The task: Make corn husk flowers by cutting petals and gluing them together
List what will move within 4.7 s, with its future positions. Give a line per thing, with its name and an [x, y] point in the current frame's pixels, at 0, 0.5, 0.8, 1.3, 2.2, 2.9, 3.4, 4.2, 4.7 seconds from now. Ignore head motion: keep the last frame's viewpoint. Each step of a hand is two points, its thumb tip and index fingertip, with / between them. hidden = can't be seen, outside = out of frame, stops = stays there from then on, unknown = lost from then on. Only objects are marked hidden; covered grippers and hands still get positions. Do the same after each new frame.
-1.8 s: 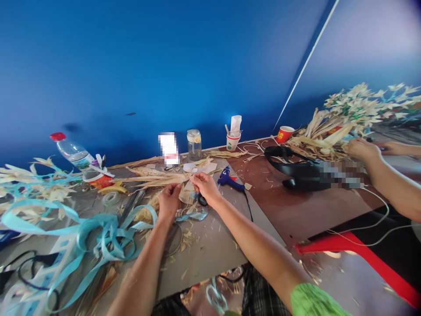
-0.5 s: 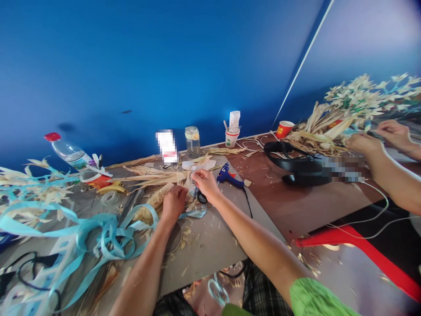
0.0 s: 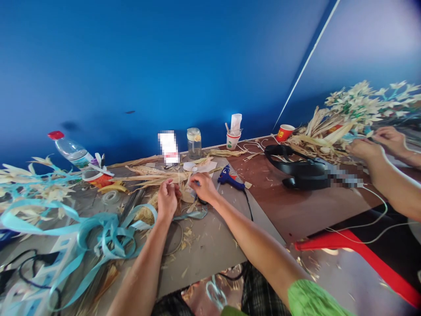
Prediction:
corn husk flower piece on a thin stem: [176, 182] [172, 183] [172, 184] [175, 184] [187, 181] [190, 183] [190, 182] [189, 181] [187, 180]
left hand: [173, 184]/[174, 179] [169, 180]/[169, 178] [167, 181]/[170, 179] [172, 182]/[176, 182] [184, 185]/[184, 182] [190, 190]/[189, 188] [191, 190]/[189, 188] [193, 189]/[193, 191] [185, 184]/[186, 185]
right hand: [190, 183]/[190, 185] [189, 186]/[187, 188] [188, 189]/[188, 191] [188, 188]/[187, 190] [193, 178]/[193, 182] [194, 175]/[194, 179] [193, 176]/[195, 181] [194, 176]/[195, 180] [193, 175]/[193, 176]

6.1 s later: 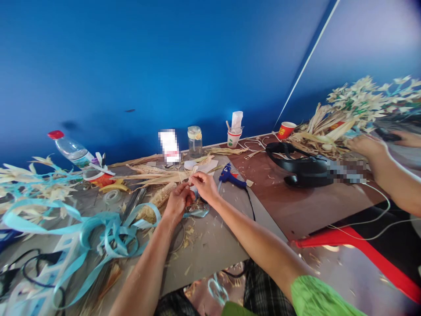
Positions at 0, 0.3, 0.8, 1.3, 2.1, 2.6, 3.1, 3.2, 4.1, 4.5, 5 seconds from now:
corn husk flower piece on a thin stem: [189, 182] [188, 181] [189, 178] [188, 179] [185, 178] [185, 179] [190, 179] [190, 179] [183, 179] [181, 179] [179, 180]
left hand: [193, 186]/[192, 186] [191, 185]/[191, 184] [192, 185]/[192, 186] [192, 186]/[193, 186] [186, 183]/[189, 184] [187, 183]/[189, 184] [191, 184]/[192, 187] [190, 184]/[191, 186] [182, 182]/[183, 182] stops
right hand: [190, 178]/[190, 181] [191, 177]/[191, 181] [191, 178]/[190, 180] [190, 179]/[189, 181] [191, 183]/[188, 186] [191, 183]/[187, 185] [191, 177]/[191, 183] [191, 177]/[191, 183] [201, 164]/[202, 175] [228, 181]/[232, 175] [234, 178]/[232, 172]

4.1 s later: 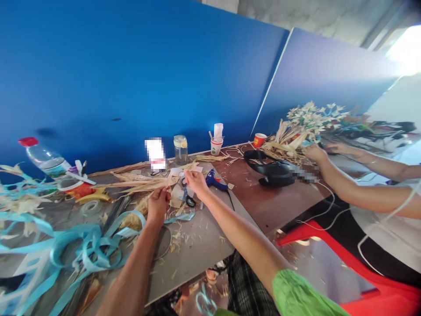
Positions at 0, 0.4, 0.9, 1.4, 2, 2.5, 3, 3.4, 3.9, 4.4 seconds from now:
blue hot glue gun: [213, 182] [210, 180] [211, 178] [217, 171] [194, 187] [190, 190] stops
right hand: [187, 170]/[189, 180] [213, 185]/[217, 180] [218, 182]/[216, 177] [206, 176]/[202, 171] [186, 196]/[185, 191] [184, 198]/[185, 198] [184, 197]/[188, 199] [185, 197]/[188, 200] [184, 198]/[187, 200] [183, 199]/[185, 200]

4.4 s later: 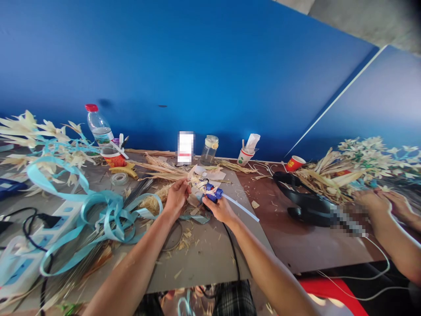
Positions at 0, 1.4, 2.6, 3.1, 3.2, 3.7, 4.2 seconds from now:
blue hot glue gun: [213, 194] [232, 181] [231, 193] stops
small corn husk petal: hidden hidden hidden hidden hidden [196, 184] [205, 179]
right hand: [204, 198]/[204, 199] [225, 184]/[229, 184] [200, 186]/[194, 184] [200, 188]/[194, 189] [198, 189]/[194, 190] [200, 188]/[196, 189] [209, 179]/[207, 179]

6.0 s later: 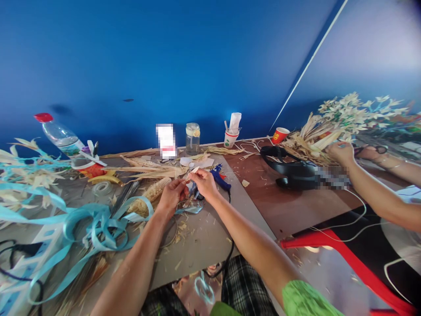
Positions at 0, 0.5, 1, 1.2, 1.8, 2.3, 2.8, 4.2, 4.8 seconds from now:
right hand: [190, 173]/[192, 180] [189, 174]/[192, 180] [195, 173]/[193, 171] [194, 173]/[192, 169] [190, 176]/[188, 177] [191, 178]/[193, 164] [190, 180]/[194, 160] [189, 177]/[186, 177] [191, 175]/[187, 176]

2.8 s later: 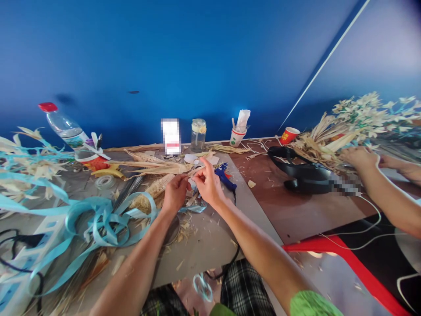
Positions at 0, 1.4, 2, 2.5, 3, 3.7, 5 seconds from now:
right hand: [195, 178]/[200, 157] [194, 174]/[191, 174] [196, 172]/[192, 173] [195, 174]/[191, 174] [196, 174]/[192, 174] [199, 174]/[196, 163] [191, 178]/[191, 179]

